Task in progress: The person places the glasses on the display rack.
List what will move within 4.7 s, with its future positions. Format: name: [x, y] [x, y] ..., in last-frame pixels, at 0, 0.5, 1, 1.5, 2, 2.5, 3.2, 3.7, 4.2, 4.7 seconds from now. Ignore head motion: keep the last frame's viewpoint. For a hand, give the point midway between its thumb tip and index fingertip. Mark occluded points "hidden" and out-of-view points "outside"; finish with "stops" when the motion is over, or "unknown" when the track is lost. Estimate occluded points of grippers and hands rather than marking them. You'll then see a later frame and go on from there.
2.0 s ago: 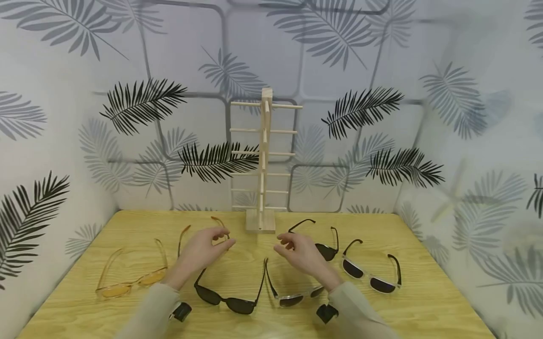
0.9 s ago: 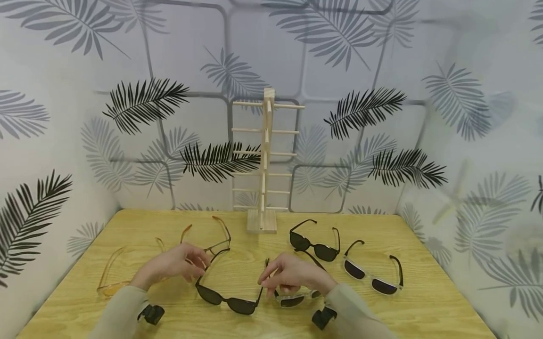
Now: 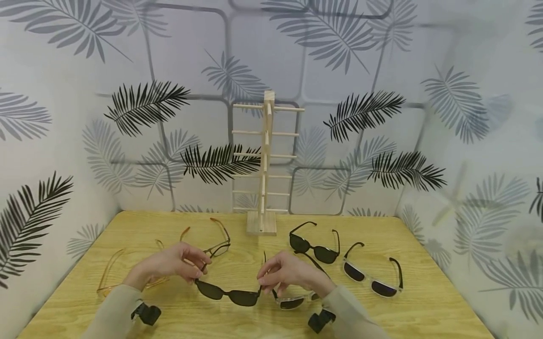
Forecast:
black sunglasses: [227, 294] [236, 279] [244, 267] [250, 258] [255, 246] [260, 235] [262, 228] stops
left hand: [213, 260] [220, 250] [225, 240] [230, 232] [234, 226] [240, 218] [242, 213] stops
right hand: [261, 272] [267, 258] [272, 245] [278, 237] [282, 225] [285, 218] [285, 211] stops

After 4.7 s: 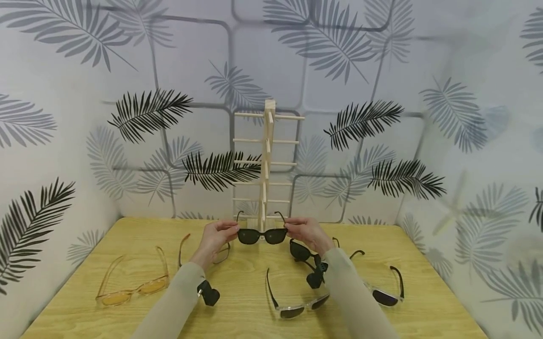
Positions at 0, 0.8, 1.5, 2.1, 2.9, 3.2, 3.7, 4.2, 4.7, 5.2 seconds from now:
clear-framed sunglasses with black arms: [307, 307] [307, 307] [307, 307] [307, 307] [304, 307] [299, 305] [294, 297] [292, 288] [285, 277] [278, 267]
left hand: [243, 220] [248, 227] [266, 256] [273, 277] [273, 282] [271, 280] [268, 271] [266, 263] [261, 253] [254, 241]
right hand: [286, 219] [298, 223] [309, 252] [322, 269] [319, 275] [316, 274] [314, 269] [314, 261] [308, 254] [302, 243]

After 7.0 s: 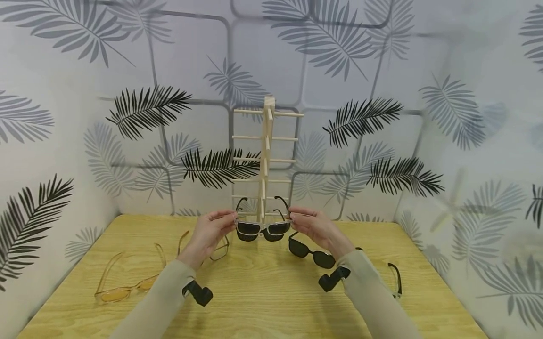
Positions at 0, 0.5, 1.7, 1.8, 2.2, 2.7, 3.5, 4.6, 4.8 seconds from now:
clear-framed sunglasses with black arms: [263, 227] [262, 221] [260, 215] stops
left hand: [240, 209] [239, 204] [241, 200] [241, 200] [241, 200] [239, 200] [228, 213] [193, 239] [189, 243]
right hand: [290, 209] [289, 205] [285, 202] [285, 202] [285, 201] [286, 202] [287, 209] [251, 241] [245, 242]

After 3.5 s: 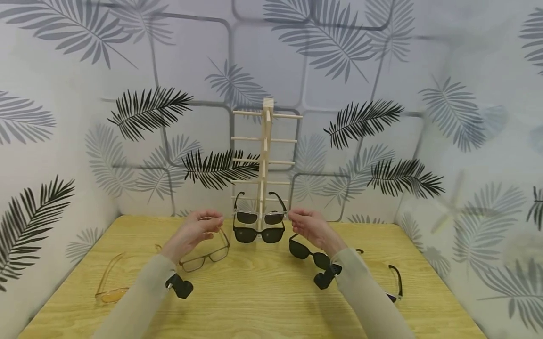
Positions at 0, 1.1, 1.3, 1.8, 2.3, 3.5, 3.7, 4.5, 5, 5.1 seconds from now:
gray eyeglasses with orange arms: [206, 258] [206, 258] [206, 258] [206, 258] [206, 258] [197, 261] [196, 258] [195, 249] [202, 240] [203, 239]
left hand: [228, 214] [194, 240] [189, 244] [189, 246] [189, 248] [185, 242] [183, 241] [181, 231] [184, 224] [186, 223]
right hand: [288, 211] [252, 242] [245, 243] [239, 244] [234, 243] [229, 243] [228, 241] [231, 228] [236, 218] [238, 217]

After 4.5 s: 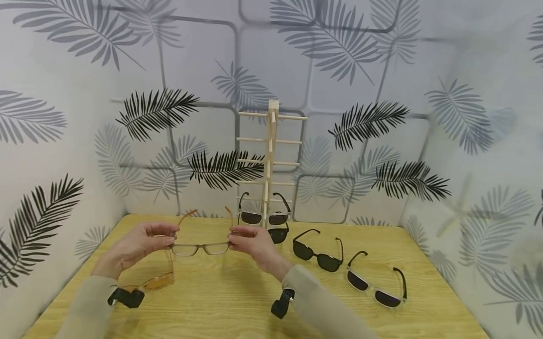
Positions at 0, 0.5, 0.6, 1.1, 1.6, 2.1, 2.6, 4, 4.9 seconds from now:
gray eyeglasses with orange arms: [200, 248] [207, 239] [208, 238] [217, 232] [232, 227] [249, 222] [256, 214] [266, 198] [265, 199]
left hand: [186, 230] [190, 223] [191, 222] [199, 217] [213, 211] [228, 204] [233, 197] [244, 185] [245, 187]
right hand: [235, 228] [241, 218] [242, 217] [251, 210] [265, 206] [281, 202] [286, 198] [292, 186] [292, 188]

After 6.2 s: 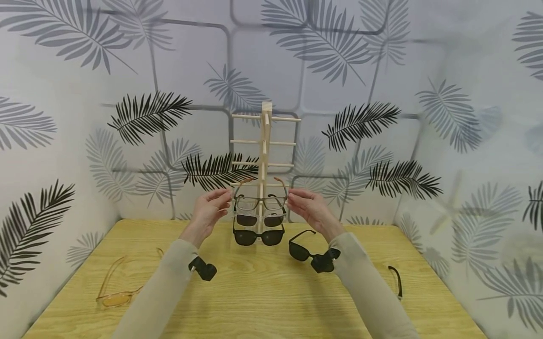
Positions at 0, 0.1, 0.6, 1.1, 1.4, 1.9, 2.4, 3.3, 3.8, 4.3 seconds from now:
left hand: [236, 189] [235, 190] [231, 195] [222, 209] [212, 217] [192, 222] [169, 230] [140, 257] [124, 271] [119, 278]
right hand: [290, 191] [289, 192] [285, 198] [263, 219] [250, 229] [235, 243] [222, 251] [196, 264] [185, 266] [179, 269]

